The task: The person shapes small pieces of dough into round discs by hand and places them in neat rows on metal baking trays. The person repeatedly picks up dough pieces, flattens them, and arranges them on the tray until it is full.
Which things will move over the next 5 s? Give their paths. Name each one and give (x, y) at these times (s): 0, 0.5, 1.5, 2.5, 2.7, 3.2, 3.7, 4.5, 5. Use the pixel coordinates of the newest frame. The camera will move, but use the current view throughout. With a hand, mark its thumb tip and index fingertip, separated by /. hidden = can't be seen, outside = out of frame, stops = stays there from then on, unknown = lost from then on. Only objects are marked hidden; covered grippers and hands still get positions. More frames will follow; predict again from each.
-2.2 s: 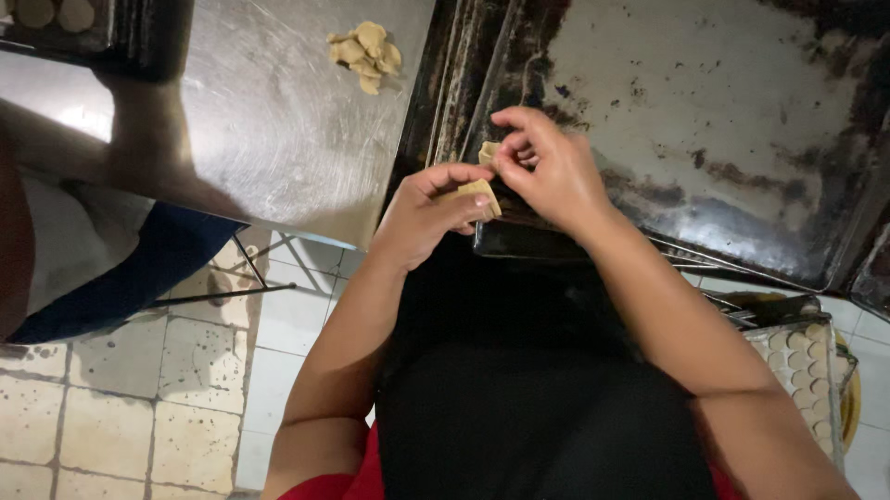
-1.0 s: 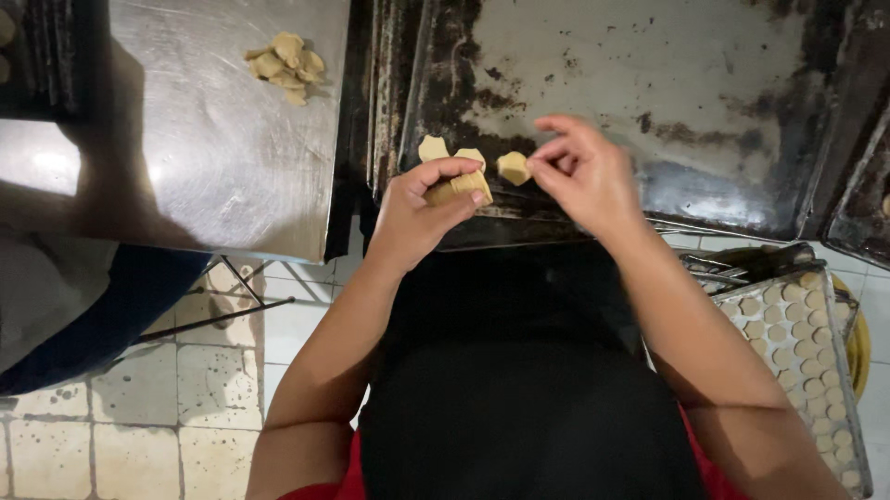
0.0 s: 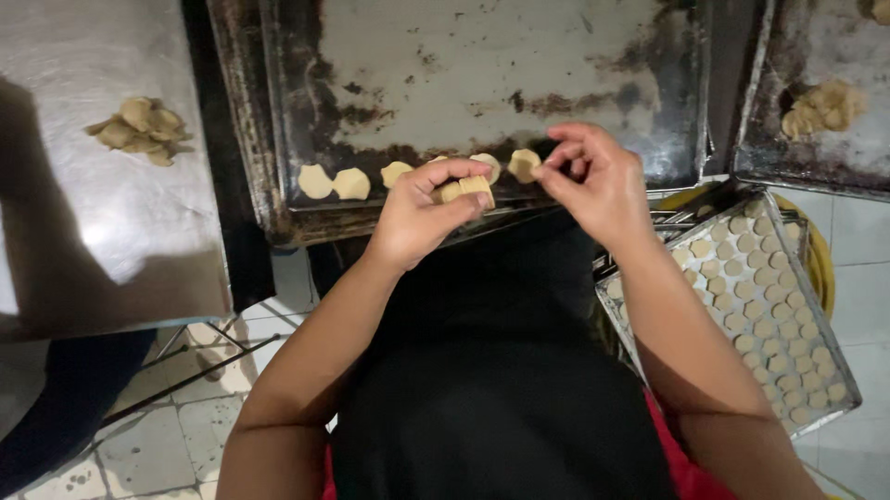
stack of sliced dough: (466, 192) (534, 175) (600, 171) (613, 146) (590, 146) (548, 147) (524, 145) (529, 163) (546, 211)
dough disc: hidden hidden (670, 162) (691, 169) stops
dough disc: hidden hidden hidden hidden (630, 141) (684, 131) stops
left hand: (481, 200)/(486, 173) (549, 194)/(552, 161) (616, 185)/(624, 163) (637, 151)/(643, 137) (607, 150)/(614, 134) (563, 146)/(569, 132) (538, 146)/(548, 132) (547, 161)/(558, 150) (560, 221)/(575, 207)
right hand: (540, 169)/(552, 129) (568, 189)/(577, 151) (663, 172)/(694, 135) (661, 150)/(679, 122) (667, 131)/(685, 99) (592, 143)/(603, 109) (613, 136)/(627, 95) (600, 135)/(621, 81) (615, 131)/(643, 81)

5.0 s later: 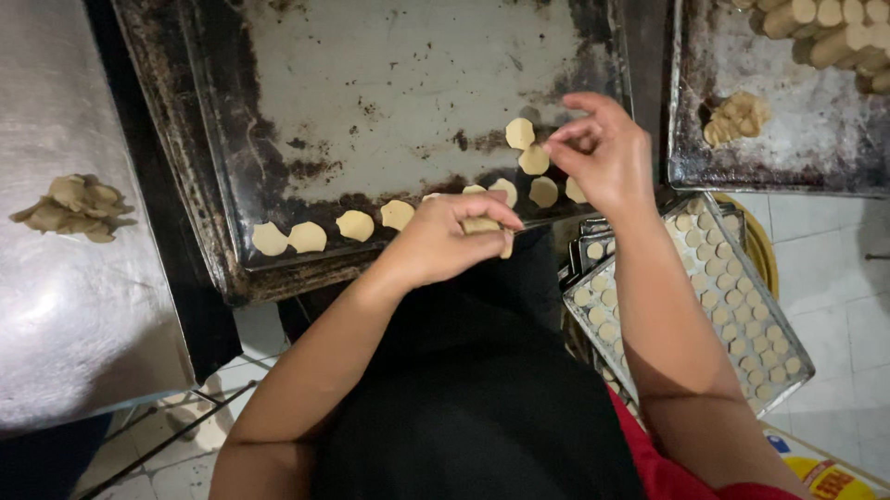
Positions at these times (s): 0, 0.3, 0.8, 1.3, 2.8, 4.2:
stack of sliced dough: (488, 231) (491, 227) (446, 185) (437, 176) (324, 201) (232, 209)
dough disc: (520, 133) (508, 143) (492, 150) stops
dough disc: (534, 160) (533, 156) (532, 149) hidden (518, 152) (518, 152)
left hand: (502, 239)/(515, 224) (504, 236)/(515, 219) (461, 186)/(469, 170) (455, 181)/(462, 160) (332, 205)/(328, 179) (237, 218)/(224, 192)
right hand: (548, 147)/(567, 100) (517, 144)/(519, 97) (537, 134)/(546, 93) (480, 174)/(484, 120) (361, 191)/(343, 151) (271, 187)/(244, 150)

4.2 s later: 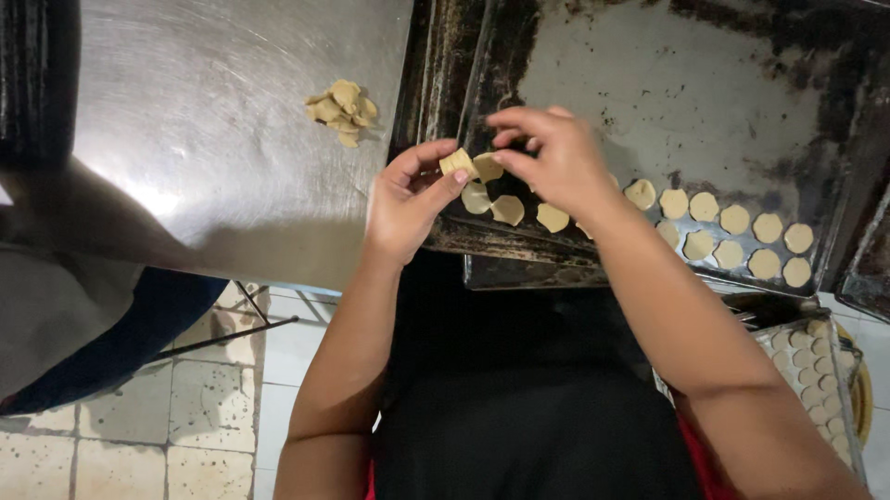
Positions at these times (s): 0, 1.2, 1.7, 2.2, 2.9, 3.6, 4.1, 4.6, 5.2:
stack of sliced dough: (458, 165) (450, 133) (482, 120) (511, 120) (584, 137) (674, 137) (687, 163) (727, 163) (768, 174)
dough disc: (488, 167) (475, 135) stops
dough disc: hidden (474, 124) (487, 87) stops
left hand: (461, 175)/(454, 148) (454, 135)/(453, 119) (483, 128)/(483, 109) (516, 128)/(512, 104) (581, 144)/(592, 121) (666, 147)/(686, 127) (692, 154)/(695, 150) (722, 153)/(726, 154) (764, 167)/(779, 156)
right hand: (497, 159)/(492, 118) (492, 119)/(485, 87) (515, 120)/(518, 83) (557, 114)/(558, 76) (616, 134)/(635, 93) (702, 150)/(718, 114) (740, 161)/(766, 122) (764, 155)/(773, 113) (800, 172)/(824, 137)

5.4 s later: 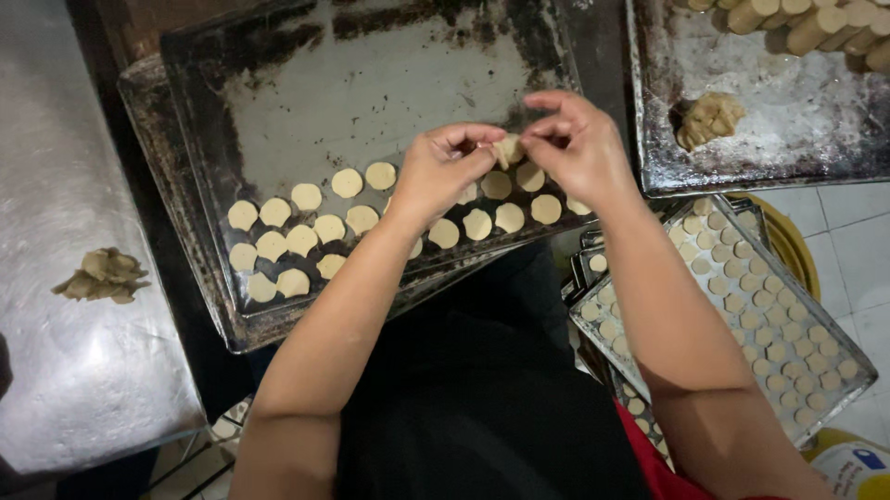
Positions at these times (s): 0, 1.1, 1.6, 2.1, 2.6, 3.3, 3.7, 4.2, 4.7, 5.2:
stack of sliced dough: hidden hidden hidden hidden (570, 104) (469, 115) (438, 119) (411, 124) (372, 139) (328, 140)
left hand: (494, 152)/(503, 135) (502, 109)/(499, 81) (420, 153)/(420, 129) (417, 165)/(420, 138) (520, 155)/(540, 90) (466, 111)/(473, 93) (447, 119)/(449, 104) (409, 123)/(414, 112) (376, 138)/(378, 124) (336, 141)/(341, 126)
right hand: (528, 145)/(529, 102) (584, 97)/(601, 59) (746, 56)/outside (795, 56)/outside (582, 127)/(546, 91) (501, 113)/(503, 70) (499, 100)/(504, 58) (444, 119)/(442, 83) (431, 118)/(430, 80) (362, 129)/(361, 98)

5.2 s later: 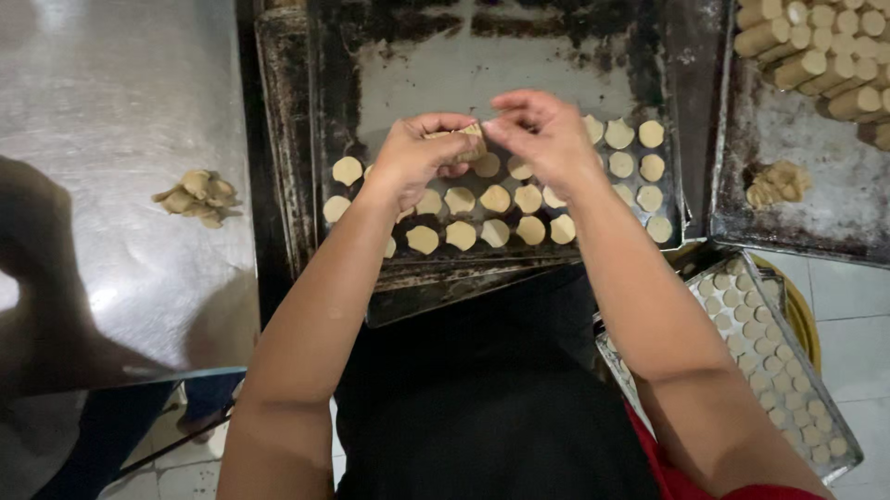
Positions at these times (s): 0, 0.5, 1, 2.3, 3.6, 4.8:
stack of sliced dough: (460, 136) (406, 142) (370, 144) (328, 141) (327, 113) (430, 106)
left hand: (470, 137)/(473, 126) (421, 142)/(425, 127) (383, 146)/(382, 130) (350, 144)/(345, 122) (319, 104)/(322, 92) (422, 100)/(427, 91)
right hand: (491, 132)/(495, 105) (456, 130)/(452, 98) (404, 135)/(402, 106) (396, 124)/(396, 90) (339, 97)/(336, 70) (443, 95)/(443, 70)

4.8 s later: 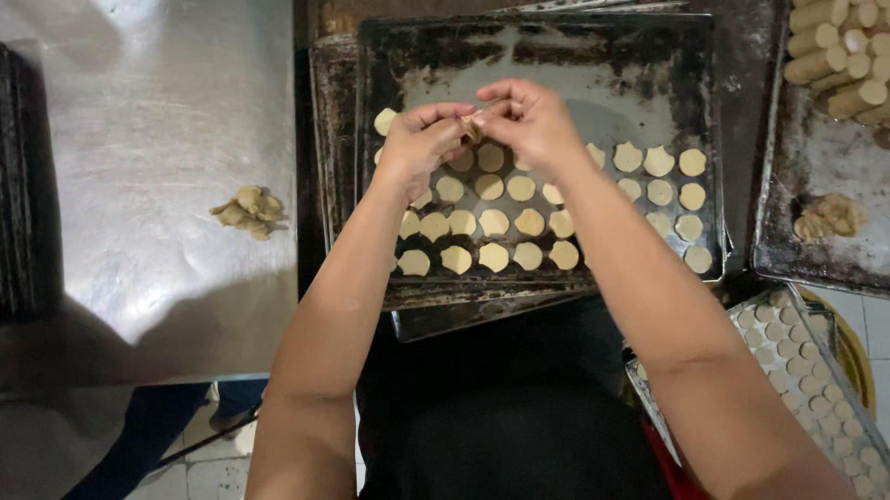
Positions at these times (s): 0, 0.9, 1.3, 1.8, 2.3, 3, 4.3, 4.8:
stack of sliced dough: (469, 129) (528, 123) (519, 112) (554, 116) (584, 115) (644, 109) (634, 90) (601, 85)
left hand: (461, 123)/(467, 115) (527, 114)/(534, 97) (531, 126)/(523, 97) (560, 124)/(562, 106) (584, 111)/(595, 96) (650, 104)/(662, 86) (638, 89)/(641, 75) (599, 73)/(604, 67)
right hand: (482, 119)/(482, 97) (555, 118)/(554, 85) (576, 122)/(590, 82) (586, 120)/(594, 82) (628, 119)/(648, 83) (709, 119)/(733, 84) (691, 91)/(715, 57) (655, 83)/(667, 47)

